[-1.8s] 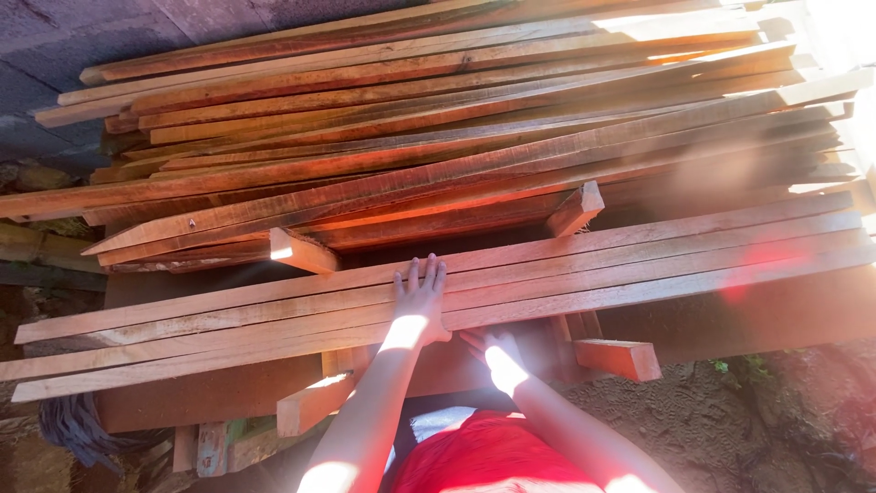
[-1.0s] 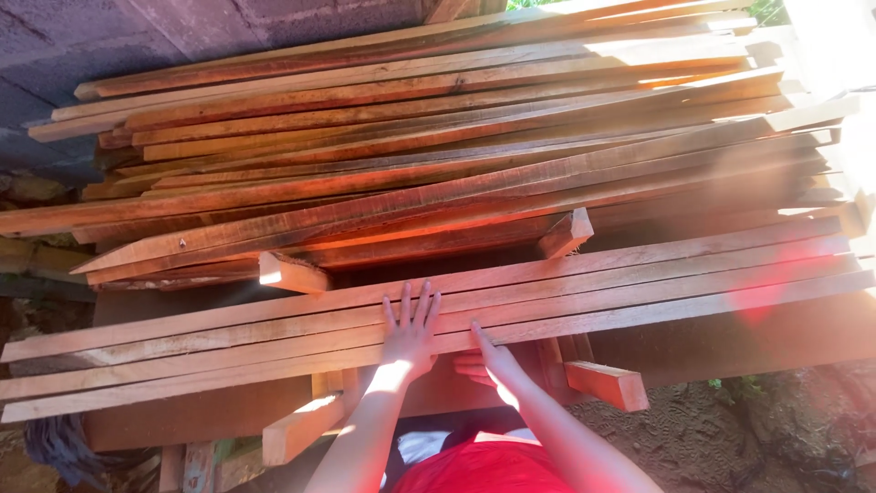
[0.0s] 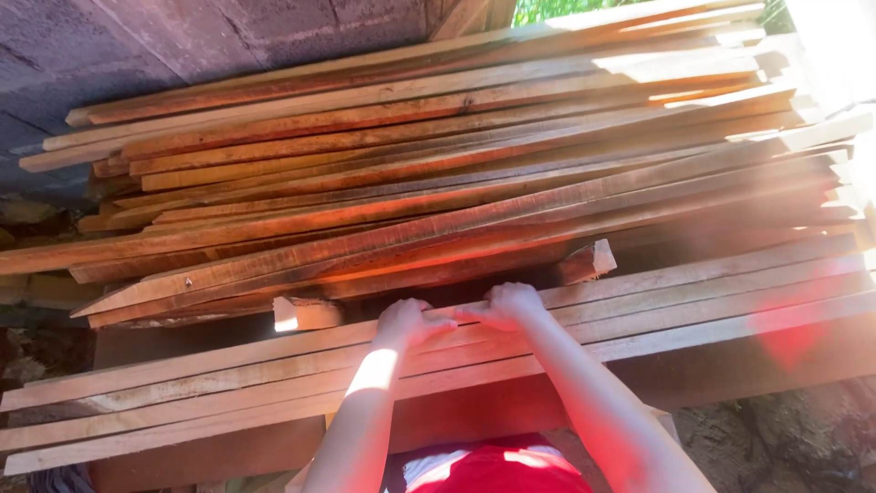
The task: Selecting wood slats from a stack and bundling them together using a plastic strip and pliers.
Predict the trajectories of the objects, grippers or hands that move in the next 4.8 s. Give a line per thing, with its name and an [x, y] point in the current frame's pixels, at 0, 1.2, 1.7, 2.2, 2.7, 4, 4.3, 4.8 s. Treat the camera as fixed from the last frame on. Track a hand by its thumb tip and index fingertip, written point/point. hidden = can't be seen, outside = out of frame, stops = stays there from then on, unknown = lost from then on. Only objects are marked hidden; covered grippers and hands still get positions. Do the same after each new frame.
bundle of pale wood slats: [445, 351] [447, 381] [442, 385] [442, 387] [440, 387] [435, 387] [434, 384] [447, 387]
left hand: [456, 327]/[425, 308] [456, 351]/[438, 342] [455, 354]/[439, 342] [457, 354]/[440, 345] [455, 354]/[441, 347] [457, 345]/[440, 344] [453, 357]/[441, 337] [452, 434]/[444, 349]
right hand: [463, 314]/[497, 309] [475, 333]/[489, 334] [474, 328]/[486, 329] [466, 336]/[478, 336] [473, 332]/[476, 333] [454, 329]/[472, 332] [461, 340]/[474, 338] [488, 372]/[469, 337]

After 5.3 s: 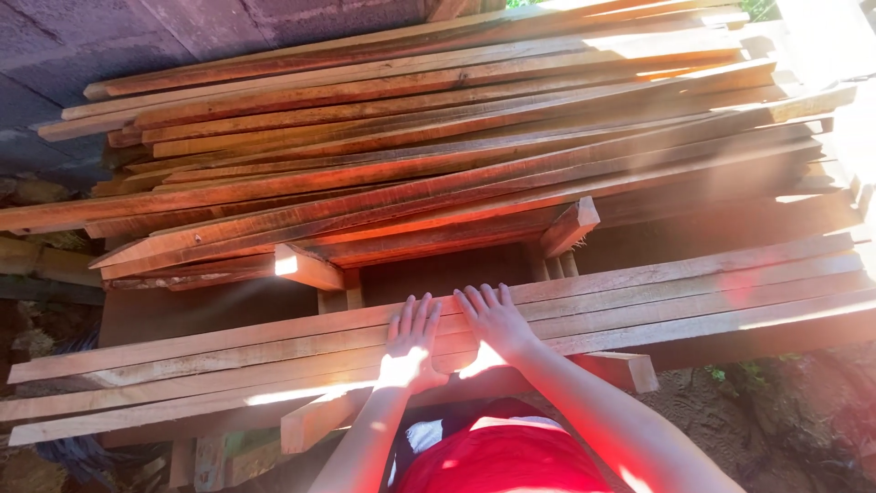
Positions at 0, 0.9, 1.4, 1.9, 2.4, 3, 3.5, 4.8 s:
bundle of pale wood slats: [441, 336] [426, 339] [432, 339] [416, 350] [423, 357] [401, 355] [376, 359] [345, 344]
left hand: [442, 379]/[435, 305] [376, 359]/[402, 374] [387, 372]/[410, 380] [272, 432]/[282, 429] [296, 411]/[301, 399] [301, 406]/[302, 387] [268, 404]/[275, 382] [113, 327]/[148, 324]
right hand: [476, 320]/[460, 290] [414, 315]/[435, 309] [414, 315]/[421, 287] [267, 359]/[257, 316] [227, 363]/[247, 369] [225, 362]/[251, 334] [208, 352]/[233, 334] [218, 360]/[245, 368]

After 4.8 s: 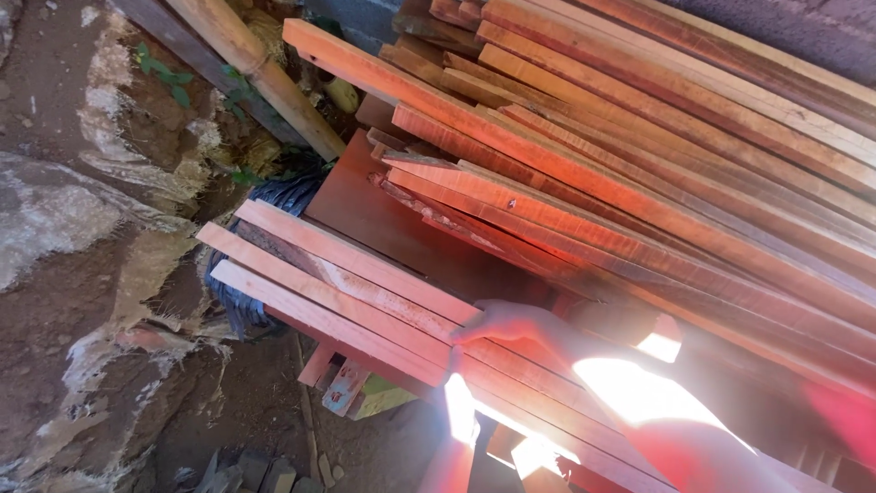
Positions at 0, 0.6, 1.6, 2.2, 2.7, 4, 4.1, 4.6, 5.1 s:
bundle of pale wood slats: [657, 463] [654, 456] [697, 466] [710, 436] [718, 449] [681, 447] [679, 457] [676, 442] [663, 417]
left hand: [405, 255]/[411, 253] [444, 422]/[450, 425] [594, 414]/[577, 403] [596, 383]/[576, 383] [653, 471]/[667, 400] outside/[520, 465] [465, 432]/[460, 407] [430, 337]/[437, 327] [445, 327]/[449, 315]
right hand: [455, 336]/[459, 348] [574, 432]/[573, 416] outside/[723, 477] [775, 483]/[735, 457] outside/[767, 457] [598, 446]/[625, 419] [565, 434]/[577, 398] [470, 317]/[496, 284] [444, 281]/[464, 285]

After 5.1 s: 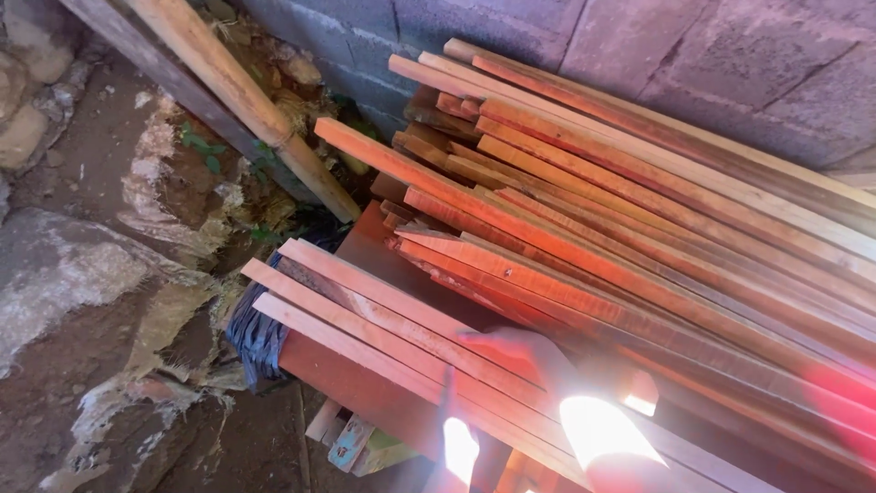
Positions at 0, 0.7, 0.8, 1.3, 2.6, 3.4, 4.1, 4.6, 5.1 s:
bundle of pale wood slats: [664, 472] [664, 485] [662, 489] [660, 480] [660, 480] [660, 480] [660, 480] [660, 480] [578, 439]
dark plastic tying strip: hidden hidden hidden hidden [281, 386] [477, 388] [478, 411] [432, 321] [436, 320]
left hand: [454, 381]/[458, 368] [444, 394]/[444, 402] [439, 402]/[441, 409] [281, 398]/[288, 392] [272, 346]/[264, 334] [288, 357]/[275, 334] [467, 383]/[475, 379] [434, 393]/[428, 379] [397, 375]/[375, 375]
right hand: [457, 340]/[473, 343] [455, 360]/[472, 339] [452, 362]/[462, 346] [279, 435]/[284, 423] [310, 390]/[311, 384] [479, 384]/[477, 374] [481, 417]/[470, 396] [444, 341]/[433, 320] [449, 318]/[450, 325]

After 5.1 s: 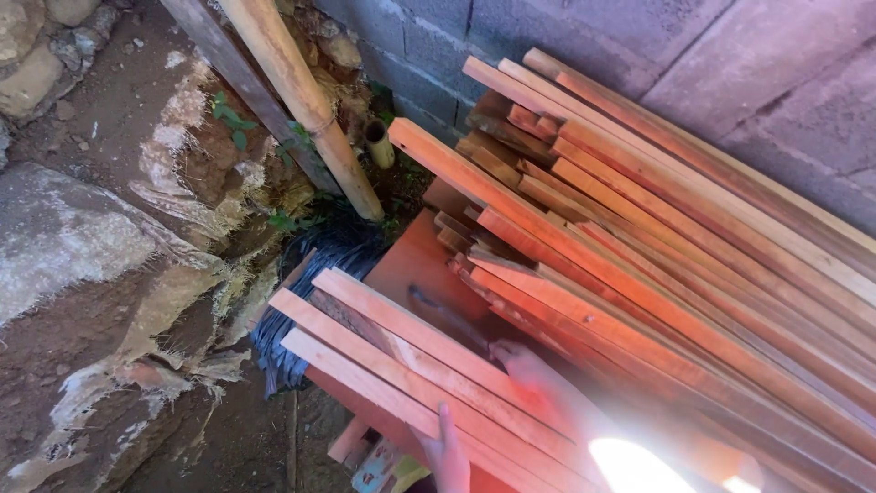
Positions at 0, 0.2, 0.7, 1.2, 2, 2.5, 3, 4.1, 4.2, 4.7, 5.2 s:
bundle of pale wood slats: [609, 479] [589, 474] [606, 483] outside stops
dark plastic tying strip: [479, 342] [487, 352] hidden hidden [448, 461] [470, 480] [473, 472] [565, 356] [559, 363] [567, 376] [498, 413]
left hand: [444, 404]/[414, 398] [444, 404]/[416, 400] [425, 415]/[426, 405] [430, 403]/[455, 384] [464, 476]/[463, 458] outside outside/[447, 484] [514, 492]/[516, 489] [513, 491]/[515, 487] [513, 488]/[517, 478] [542, 451]/[541, 445]
right hand: [495, 343]/[492, 349] [485, 353]/[480, 349] [485, 352]/[479, 355] [492, 350]/[488, 354] [581, 378]/[568, 368] [567, 398]/[558, 380] [567, 378]/[558, 368] [559, 372]/[546, 368] [554, 381]/[540, 377] [566, 369]/[554, 363] [531, 430]/[516, 406]

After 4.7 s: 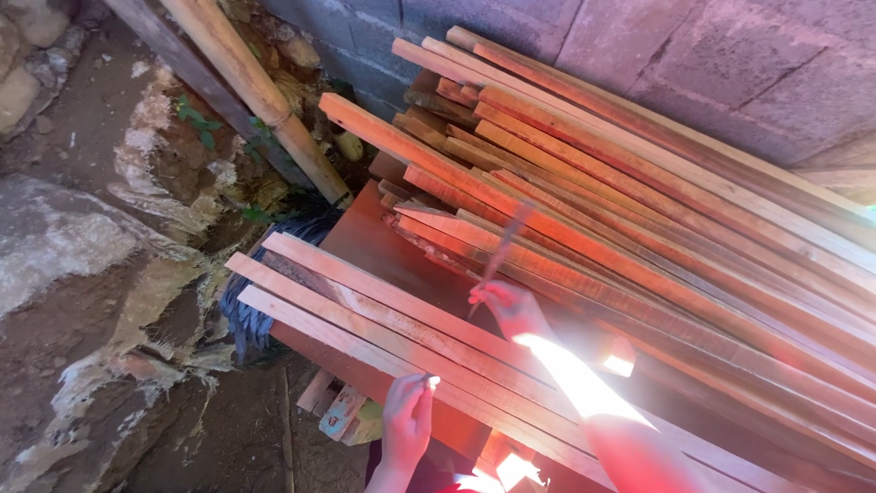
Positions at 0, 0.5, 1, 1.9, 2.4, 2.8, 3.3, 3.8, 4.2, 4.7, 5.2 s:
bundle of pale wood slats: [643, 466] [643, 466] [643, 466] [643, 466] [643, 466] [643, 466] [643, 466] [633, 448] [633, 451] [629, 451] [625, 454]
dark plastic tying strip: [479, 299] [420, 334] [458, 320] [451, 334] [446, 337] [457, 323] [445, 349] [442, 352] [440, 361] [444, 346] [453, 338]
left hand: [430, 390]/[434, 382] [450, 354]/[448, 348] [460, 320]/[455, 319] [456, 321]/[457, 330] [457, 325]/[455, 326] [457, 329]/[452, 331] [425, 385]/[428, 399] [419, 386]/[424, 410] [414, 399]/[419, 419] [443, 357]/[432, 371] [449, 326]/[451, 328]
right hand: [482, 296]/[474, 294] [457, 352]/[444, 335] [462, 346]/[450, 335] [472, 328]/[471, 315] [463, 334]/[457, 332] [474, 302]/[466, 305] [467, 302]/[469, 316] [463, 308]/[468, 311] [459, 311]/[456, 326] stops

